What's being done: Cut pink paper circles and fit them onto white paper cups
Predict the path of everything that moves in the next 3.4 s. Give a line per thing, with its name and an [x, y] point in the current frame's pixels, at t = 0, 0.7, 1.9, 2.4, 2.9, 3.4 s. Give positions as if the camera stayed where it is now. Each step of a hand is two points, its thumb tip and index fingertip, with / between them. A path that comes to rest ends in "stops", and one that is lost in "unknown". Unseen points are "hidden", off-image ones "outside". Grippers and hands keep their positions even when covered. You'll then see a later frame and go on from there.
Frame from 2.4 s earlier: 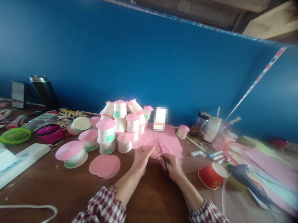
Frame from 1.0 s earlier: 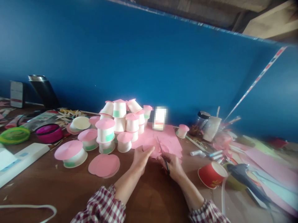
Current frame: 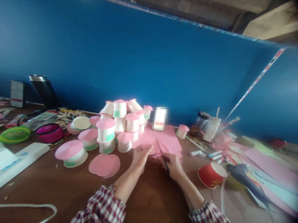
black-handled scissors: [164, 159] [172, 149] [158, 174] [188, 191] [194, 196] [195, 196]
pink paper circle: [149, 145] [146, 145] [130, 194] [146, 158] stops
pink paper scraps: [168, 147] [168, 147] [168, 147] [168, 147] [173, 152] [177, 154]
left hand: [154, 145]/[153, 147] [152, 145]/[149, 147] [127, 212]/[130, 200] [152, 163]/[151, 146] [180, 157]/[167, 141] [175, 154]/[175, 152]
right hand: [157, 158]/[162, 164] [166, 151]/[170, 150] [156, 185]/[160, 168] [184, 198]/[188, 194] [190, 196]/[192, 194] [191, 196]/[194, 196]

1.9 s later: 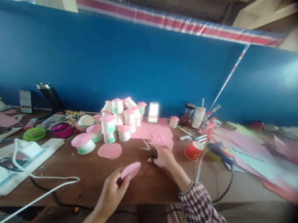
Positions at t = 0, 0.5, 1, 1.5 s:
black-handled scissors: [151, 153] [174, 162] [178, 165] [178, 164]
pink paper circle: [131, 170] [142, 145] stops
pink paper scraps: [159, 139] [159, 139] [164, 138] [167, 139]
left hand: [129, 175]/[130, 169] [146, 145]/[145, 133] [170, 142]/[160, 131] [166, 139]/[166, 138]
right hand: [150, 161]/[152, 149] [170, 166]/[174, 164] [174, 164]/[177, 164] [175, 164]/[178, 165]

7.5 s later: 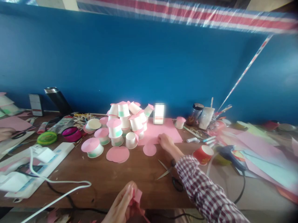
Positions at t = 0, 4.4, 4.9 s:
left hand: [134, 184]/[135, 192] [141, 144]/[141, 138] [139, 142]/[139, 136]

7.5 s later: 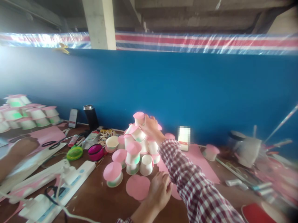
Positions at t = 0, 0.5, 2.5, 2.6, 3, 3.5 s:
right hand: [139, 125]/[145, 115] [148, 122]/[152, 112] unknown

